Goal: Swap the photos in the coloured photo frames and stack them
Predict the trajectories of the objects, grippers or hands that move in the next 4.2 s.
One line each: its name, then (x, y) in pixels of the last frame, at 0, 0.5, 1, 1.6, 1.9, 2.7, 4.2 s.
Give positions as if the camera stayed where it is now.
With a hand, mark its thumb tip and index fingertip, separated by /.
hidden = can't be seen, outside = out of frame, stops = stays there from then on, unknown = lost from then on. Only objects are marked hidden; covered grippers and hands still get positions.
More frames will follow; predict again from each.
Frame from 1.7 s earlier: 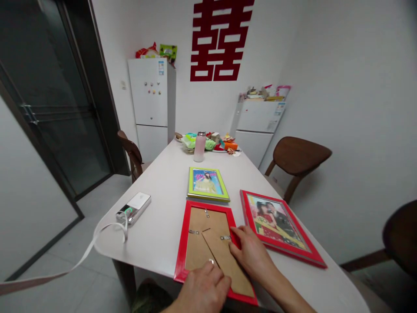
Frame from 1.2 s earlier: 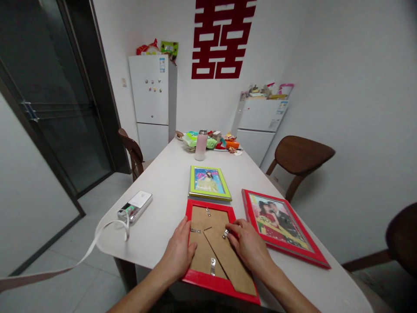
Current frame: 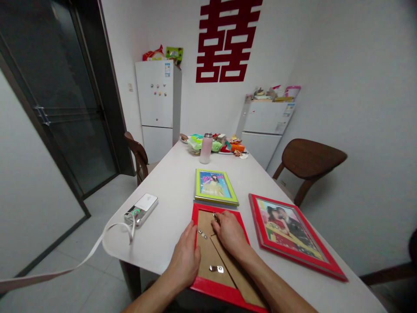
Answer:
red photo frame: (220, 250) (221, 249) (227, 259) (226, 253) (228, 254) (239, 257) (233, 256)
brown backing board with stand: (220, 250) (220, 248) (225, 249) (163, 235) (164, 235) (175, 237) (168, 233)
purple wedding photo with cream backing sheet: hidden hidden hidden (227, 253) (227, 253) (238, 255) (198, 246)
left hand: (197, 247)/(197, 226) (198, 249)/(198, 227) (208, 242)/(208, 227) (158, 224)/(157, 229) (158, 225)/(158, 224) (166, 236)/(177, 232) (180, 235)/(181, 219)
right hand: (214, 221)/(213, 220) (220, 247)/(221, 237) (232, 247)/(226, 234) (247, 245)/(250, 231) (252, 245)/(252, 227) (261, 246)/(259, 226) (254, 242)/(257, 233)

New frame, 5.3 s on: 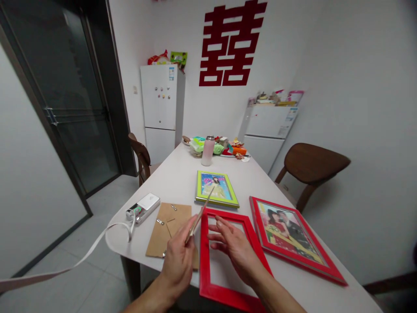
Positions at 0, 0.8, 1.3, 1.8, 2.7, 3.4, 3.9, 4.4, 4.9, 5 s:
red photo frame: (231, 254) (231, 254) (231, 254) (231, 254) (231, 254) (226, 243) stops
brown backing board with stand: (171, 232) (171, 232) (171, 232) (167, 229) (180, 221) (228, 241) (228, 241) (231, 240) (230, 237) (230, 236)
purple wedding photo with cream backing sheet: (200, 216) (235, 251) (232, 251) (227, 246) (239, 242) hidden hidden hidden hidden hidden
left hand: (194, 238)/(198, 218) outside/(218, 260) (218, 308)/(222, 267) (192, 290)/(200, 251) (165, 245)/(176, 220) (223, 277)/(222, 252) (227, 287)/(222, 253) (226, 294)/(220, 254) (221, 290)/(217, 253) (222, 290)/(218, 253)
right hand: (217, 223)/(212, 218) (245, 233)/(236, 224) (241, 235)/(245, 233) (222, 238)/(222, 227) (200, 241)/(196, 217) (249, 271)/(240, 251) (241, 264)/(235, 249) (245, 239)/(239, 239) (228, 269)/(217, 264) (227, 273)/(216, 266)

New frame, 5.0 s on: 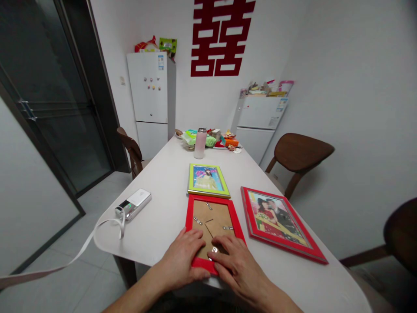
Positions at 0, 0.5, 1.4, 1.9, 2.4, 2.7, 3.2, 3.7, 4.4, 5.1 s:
red photo frame: (214, 232) (214, 232) (214, 234) (216, 232) (255, 213) (279, 209) (279, 216) stops
purple wedding photo with cream backing sheet: hidden hidden hidden hidden hidden (280, 208) (279, 214) stops
lime green photo frame: (207, 179) (207, 179) (207, 179) (207, 179) (207, 179) (207, 179) (207, 179) (207, 179) (209, 209) (210, 238)
blue portrait photo with cream backing sheet: (207, 178) (207, 178) (207, 178) (207, 178) (207, 178) (207, 178) (207, 178) (207, 178) (211, 209) hidden
left hand: (211, 280)/(208, 245) (209, 282)/(207, 249) (206, 284)/(202, 260) (214, 275)/(204, 261) (265, 238)/(242, 204) (264, 222)/(253, 196) (259, 227)/(257, 210) unknown
right hand: (217, 263)/(206, 258) (206, 232)/(200, 228) (209, 203)/(210, 206) (249, 212)/(241, 210) (263, 219)/(259, 207) (295, 209)/(296, 200) (299, 213)/(296, 208) (213, 198)/(210, 187) (216, 206)/(216, 194) (229, 238)/(224, 226)

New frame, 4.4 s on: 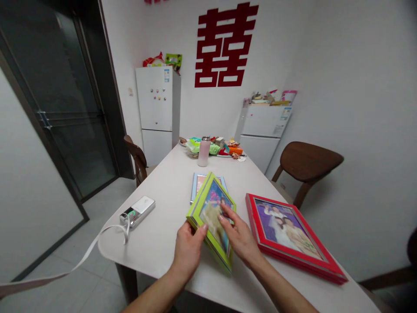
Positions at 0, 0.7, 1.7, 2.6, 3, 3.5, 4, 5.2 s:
lime green photo frame: (214, 219) (214, 249) (214, 249) (212, 247) (214, 250) (214, 249) (214, 252) (211, 251)
blue portrait photo with cream backing sheet: (216, 218) hidden hidden hidden hidden hidden hidden (210, 246)
left hand: (208, 225)/(207, 216) (240, 299)/(243, 282) (192, 257)/(188, 231) (192, 258)/(191, 232) (194, 258)/(190, 231) (195, 257)/(188, 231) (195, 250)/(188, 228) unknown
right hand: (220, 216)/(220, 204) (234, 250)/(229, 238) (230, 237)/(225, 235) (197, 229)/(197, 231) (208, 215)/(206, 217) (209, 218)/(206, 216) (220, 257)/(215, 239) (226, 253)/(227, 259)

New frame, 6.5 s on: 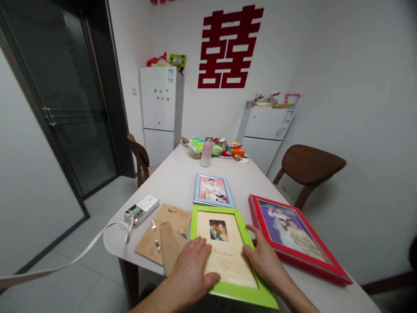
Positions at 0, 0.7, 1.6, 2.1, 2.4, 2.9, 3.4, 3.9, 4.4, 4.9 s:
blue portrait photo with cream backing sheet: (225, 248) (188, 227) (189, 237) (195, 232) (203, 212) (228, 244) (224, 241) (223, 239) (219, 240) (223, 244)
left hand: (218, 278)/(213, 247) (177, 234)/(178, 210) (167, 242)/(172, 227) (191, 267)/(198, 235) (194, 230)/(200, 218) (206, 259)/(201, 232) (208, 276)/(208, 246) (212, 272)/(212, 252) (165, 270)/(166, 234) (155, 262)/(157, 234)
right hand: (246, 244)/(246, 225) (246, 242)/(249, 226) (217, 238)/(215, 228) (206, 223)/(204, 228) (218, 222)/(211, 223) (240, 228)/(232, 224) (235, 229)/(227, 220) (233, 227)/(231, 224) (209, 240)/(209, 227) (169, 260)/(170, 229)

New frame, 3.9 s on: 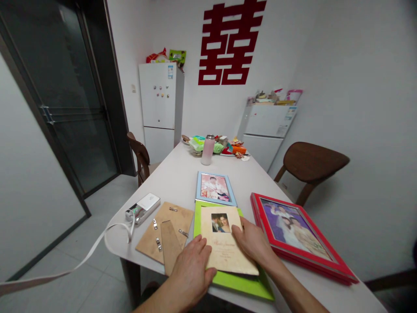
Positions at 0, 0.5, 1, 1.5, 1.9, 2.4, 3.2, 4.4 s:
brown backing board with stand: (167, 233) (168, 235) (166, 232) (187, 218) (232, 231) (229, 246) (223, 240) (225, 239)
left hand: (214, 271)/(214, 251) (167, 270)/(168, 233) (157, 261)/(158, 233) (180, 241)/(182, 219) (224, 250)/(222, 220) (234, 312)/(224, 249) (215, 289)/(211, 267) (213, 289)/(210, 268)
right hand: (235, 226)/(233, 222) (212, 239)/(211, 226) (171, 260)/(172, 228) (214, 250)/(205, 218) (262, 251)/(249, 222) (261, 276)/(244, 255) (241, 233)/(235, 235) (229, 266)/(216, 265)

